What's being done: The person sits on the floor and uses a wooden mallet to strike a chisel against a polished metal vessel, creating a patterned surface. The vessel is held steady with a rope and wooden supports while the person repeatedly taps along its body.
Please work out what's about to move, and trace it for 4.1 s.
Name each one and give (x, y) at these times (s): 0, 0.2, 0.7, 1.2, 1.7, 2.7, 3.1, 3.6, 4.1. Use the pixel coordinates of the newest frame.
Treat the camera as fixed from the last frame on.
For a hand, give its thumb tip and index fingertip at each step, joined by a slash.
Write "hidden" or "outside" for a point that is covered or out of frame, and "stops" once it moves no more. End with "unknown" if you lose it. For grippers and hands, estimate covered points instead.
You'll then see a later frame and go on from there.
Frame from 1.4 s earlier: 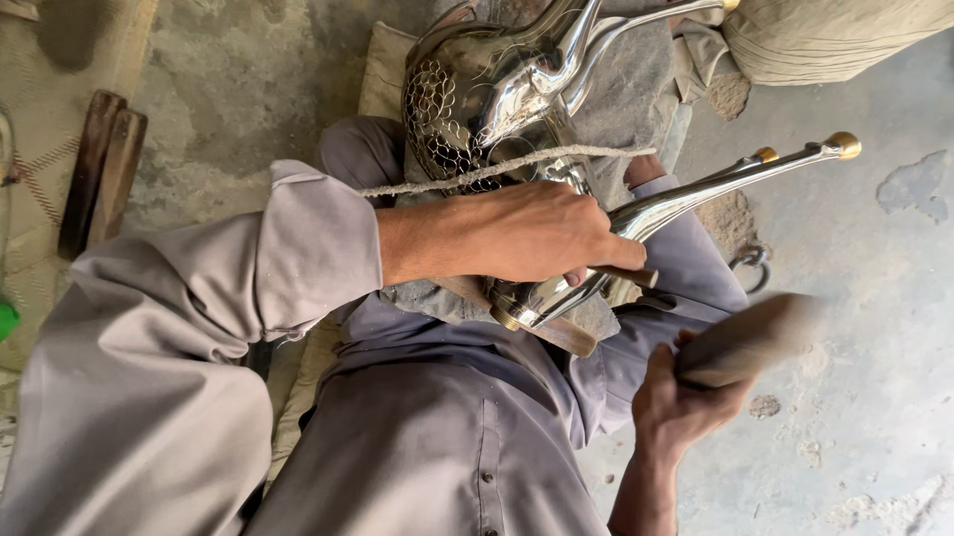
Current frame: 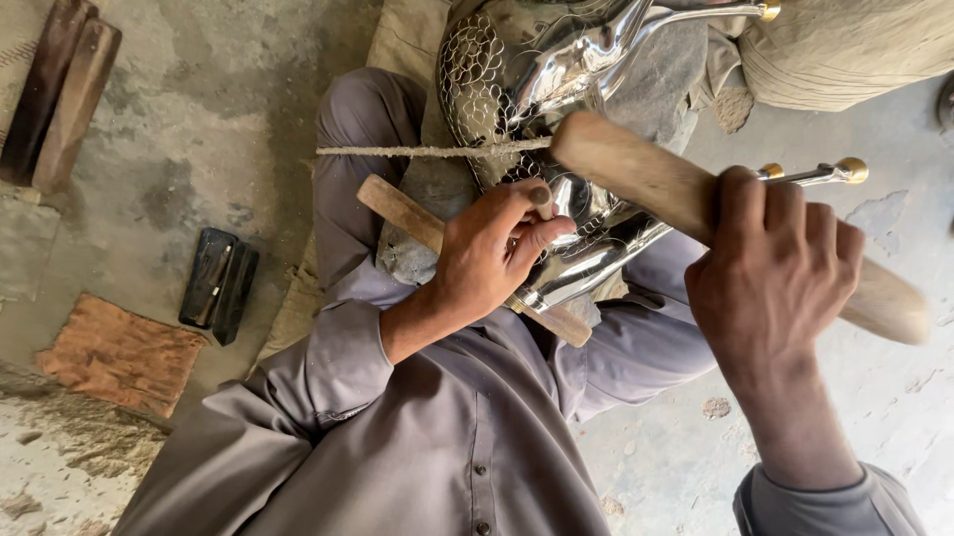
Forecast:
flat wooden mallet: (730, 220) (749, 209) (755, 219) (791, 265) (743, 301) (733, 293) (791, 274) (757, 235) (753, 199)
small chisel: (540, 205) (534, 210) (558, 203) (599, 206) (620, 203) (626, 229) (605, 203) (548, 209) (528, 210)
left hand: (566, 226)/(548, 200) (563, 228)/(544, 209) (580, 224)/(563, 198) (600, 225)/(597, 194) (615, 217)/(641, 176) (595, 213)/(641, 214) (585, 210)/(618, 182) (566, 220)/(547, 203) (560, 225)/(534, 209)
right hand: (750, 211)/(744, 207) (770, 194)/(751, 183) (786, 226)/(803, 177) (795, 279)/(821, 242) (739, 343)/(763, 320) (720, 332)/(771, 299) (799, 286)/(822, 256) (830, 276)/(813, 225) (774, 177)/(776, 162)

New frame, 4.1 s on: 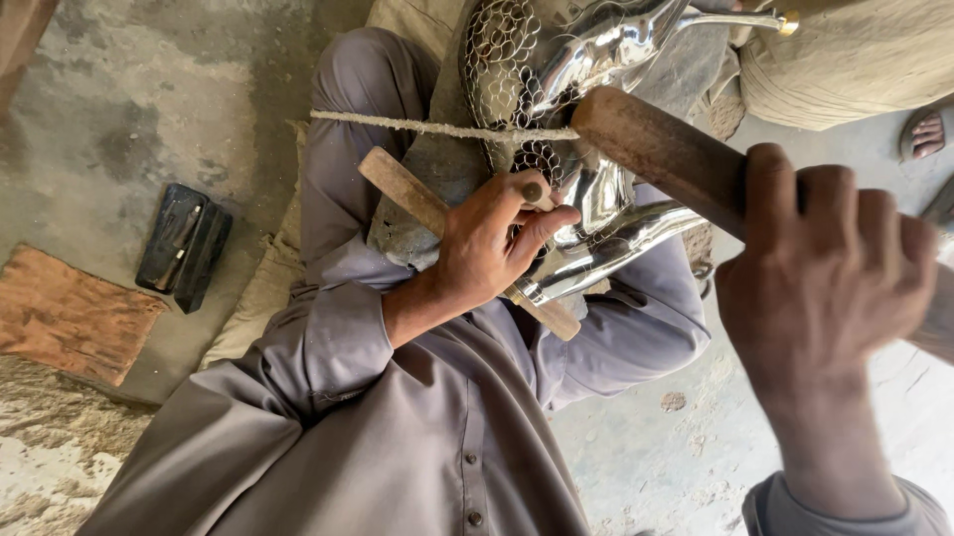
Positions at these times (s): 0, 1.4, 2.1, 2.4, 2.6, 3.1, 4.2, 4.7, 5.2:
flat wooden mallet: (760, 211) (784, 285) (857, 196) (768, 213) (751, 226) (752, 163) (780, 279) (831, 301) (771, 234)
small chisel: (540, 199) (637, 208) (616, 186) (570, 185) (558, 194) (521, 189) (618, 197) (635, 215) (599, 189)
left hand: (570, 219)/(547, 200) (613, 212)/(640, 189) (592, 187)/(633, 166) (584, 213)/(569, 192) (575, 209)/(556, 197) (555, 204)/(537, 189) (607, 194)/(622, 179) (619, 203)/(651, 196) (591, 194)/(617, 176)
right hand: (784, 192)/(787, 177) (766, 330)/(787, 297) (839, 253)/(838, 212) (820, 241)/(822, 201) (801, 232)/(807, 220) (789, 148)/(796, 189) (802, 311)/(810, 288) (741, 335)/(782, 307) (806, 248)/(812, 222)

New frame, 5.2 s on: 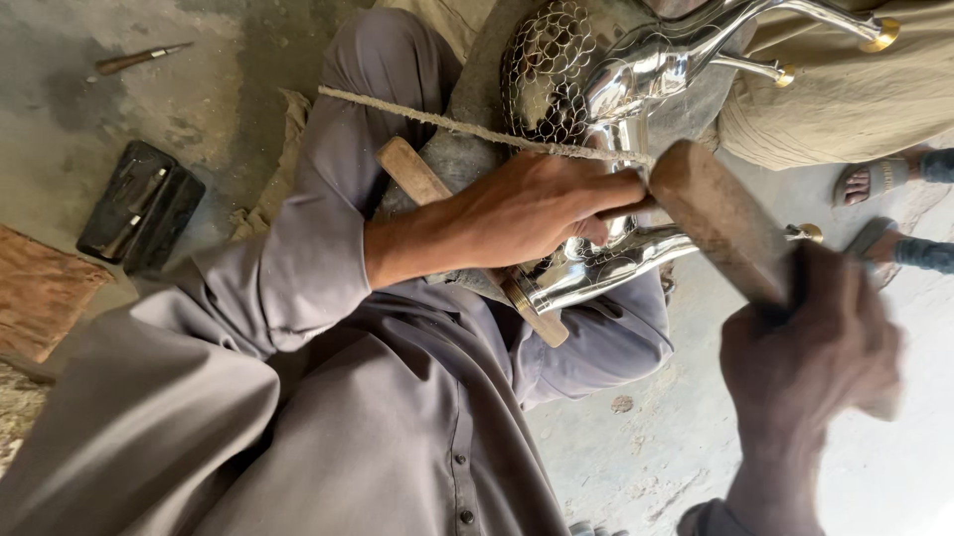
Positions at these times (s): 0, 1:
flat wooden mallet: (768, 271) (756, 214)
small chisel: (619, 210) (541, 195)
left hand: (610, 213)/(638, 200) (570, 217)/(554, 192)
right hand: (796, 287)/(807, 265) (819, 203)/(818, 219)

